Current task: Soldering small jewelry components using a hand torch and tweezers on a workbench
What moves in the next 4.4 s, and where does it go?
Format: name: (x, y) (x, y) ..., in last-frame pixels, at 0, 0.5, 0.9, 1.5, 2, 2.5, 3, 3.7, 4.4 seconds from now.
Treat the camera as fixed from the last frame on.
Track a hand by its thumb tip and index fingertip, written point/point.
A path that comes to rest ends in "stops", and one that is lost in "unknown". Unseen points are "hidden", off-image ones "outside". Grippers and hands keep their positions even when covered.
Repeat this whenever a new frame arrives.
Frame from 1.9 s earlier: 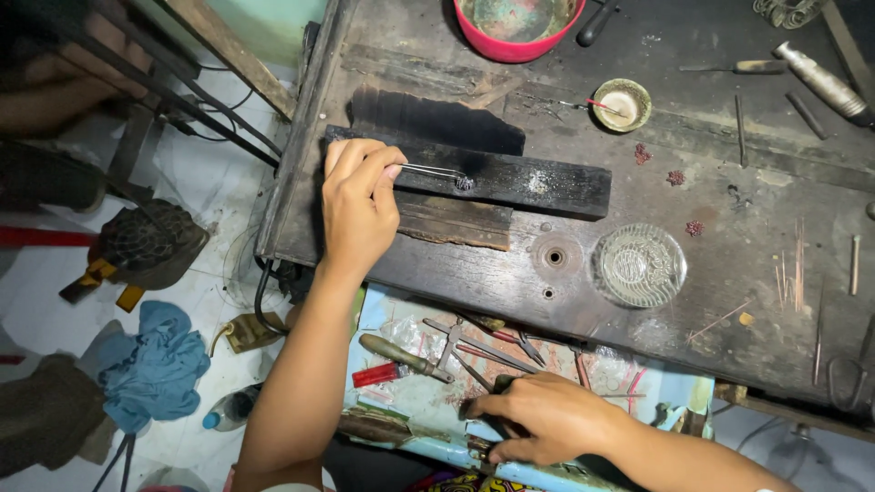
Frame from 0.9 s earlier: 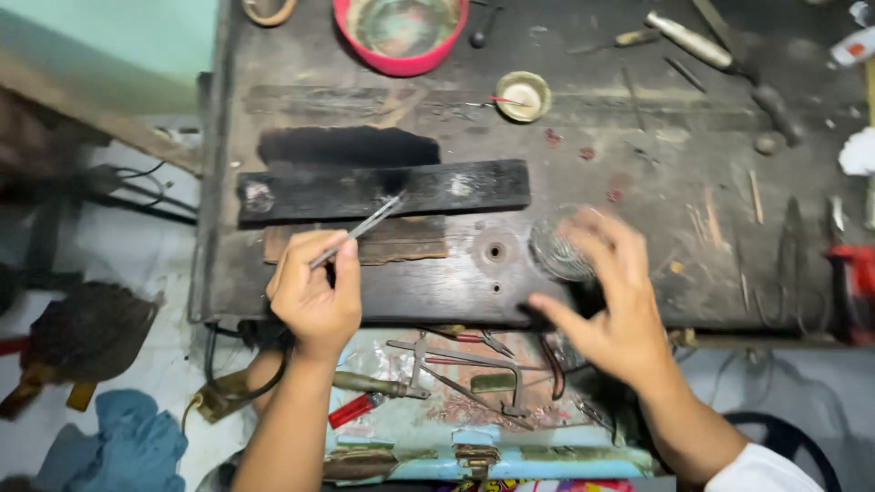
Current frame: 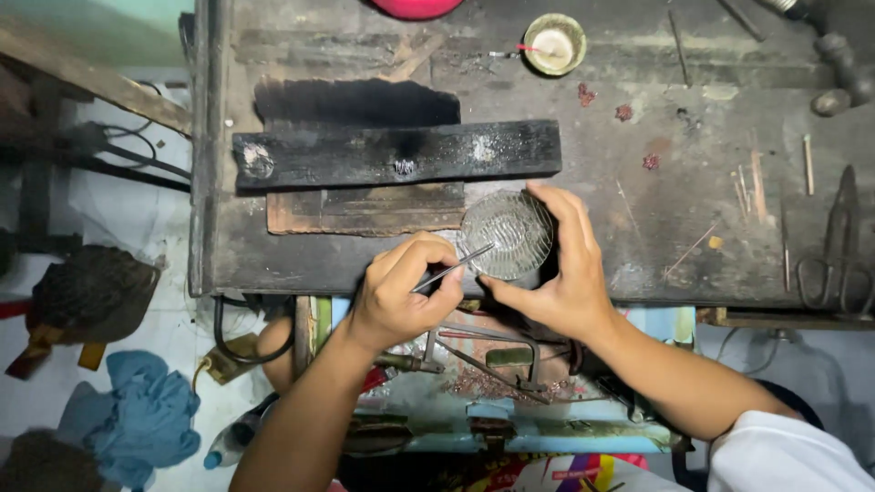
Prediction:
metal tweezers: (453, 268) (457, 263) (460, 264) (459, 264) (396, 296) (375, 308) (423, 290) (434, 287) (433, 289)
left hand: (463, 267)/(456, 267) (463, 261)/(456, 263) (466, 261)/(460, 263) (461, 263)/(457, 264) (397, 292)/(394, 299) (377, 315)/(373, 311) (420, 305)/(429, 303) (436, 300)/(445, 302) (435, 306)/(447, 314)

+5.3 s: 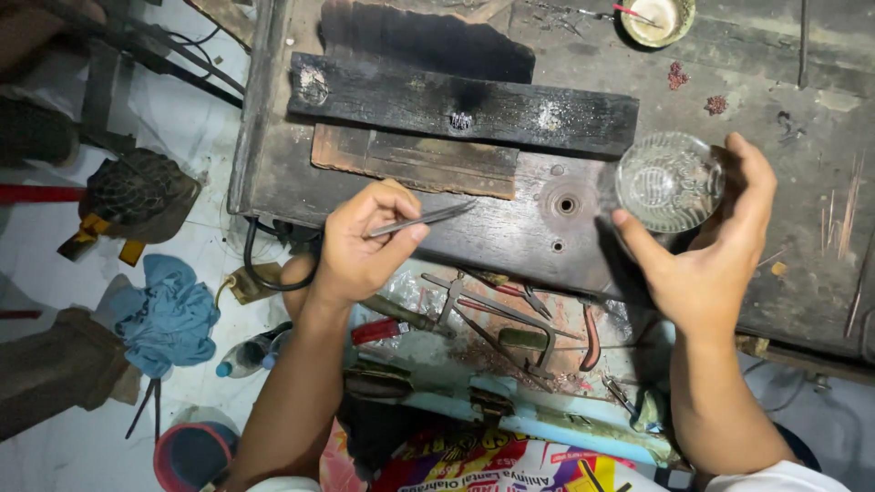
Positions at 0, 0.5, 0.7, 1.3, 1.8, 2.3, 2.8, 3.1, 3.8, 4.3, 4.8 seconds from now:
metal tweezers: (422, 219) (410, 227) (418, 237) (423, 237) (418, 231) (395, 134) stops
left hand: (422, 228)/(411, 217) (422, 226)/(418, 224) (429, 233)/(425, 233) (432, 232)/(432, 232) (428, 226)/(423, 227) (406, 126)/(401, 129) stops
right hand: (625, 209)/(735, 141) (630, 206)/(737, 138) (626, 208)/(738, 137) (621, 199)/(739, 133) (622, 202)/(732, 140) (634, 209)/(725, 165) (633, 206)/(715, 161) stops

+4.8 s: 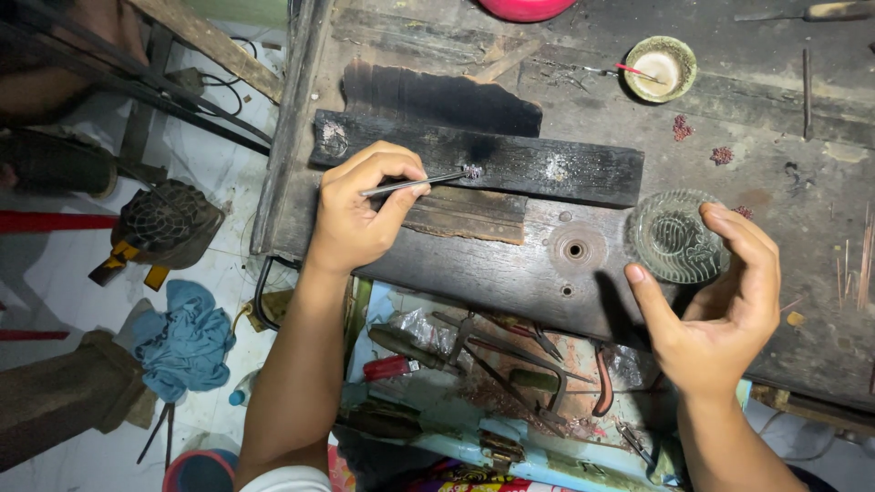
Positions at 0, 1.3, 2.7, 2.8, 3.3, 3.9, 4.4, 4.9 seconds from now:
metal tweezers: (413, 183) (413, 183) (409, 188) (415, 225) (472, 269) stops
light blue tool drawer: (522, 400) (522, 400) (522, 400) (522, 400) (523, 389) (523, 387) (515, 358) (526, 360)
left hand: (421, 179)/(418, 183) (420, 180)/(419, 184) (422, 194)/(417, 195) (442, 228)/(443, 227) (470, 299)/(467, 278) (195, 190)/(185, 174) (275, 182)/(281, 175) (226, 381)/(242, 379)
right hand: (639, 260)/(715, 222) (639, 260)/(717, 224) (650, 271)/(720, 243) (626, 297)/(657, 302) (461, 480)/(456, 441) (461, 472)/(464, 443) (473, 407)/(490, 389) (362, 480)/(355, 436)

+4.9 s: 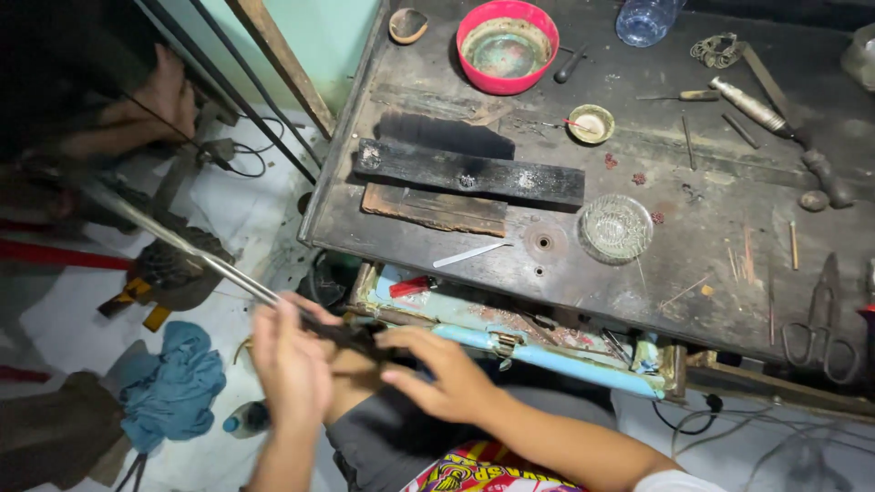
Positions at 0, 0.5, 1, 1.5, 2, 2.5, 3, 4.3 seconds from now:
metal tweezers: (473, 253) (473, 253) (473, 253) (473, 253) (473, 253) (473, 253) (473, 253) (518, 185)
bent-neck hand torch: (226, 271) (371, 302) (504, 285) (508, 299) (499, 290) (444, 266) (427, 263) (433, 256)
red lighter: (412, 287) (412, 287) (414, 286) (447, 284) (472, 269) (412, 282) stops
left hand: (286, 303)/(295, 307) (401, 332)/(410, 344) (415, 295)/(408, 278) (451, 259)/(457, 287) (465, 251)/(486, 273) (437, 325)/(433, 306) (427, 317)/(418, 301) (427, 304)/(420, 292)
right hand: (386, 376)/(382, 346) (415, 347)/(407, 339) (494, 352)/(474, 349) (499, 374)/(517, 329) (481, 371)/(505, 320) (440, 352)/(453, 296) (454, 288)/(460, 241) (525, 194)/(529, 195)

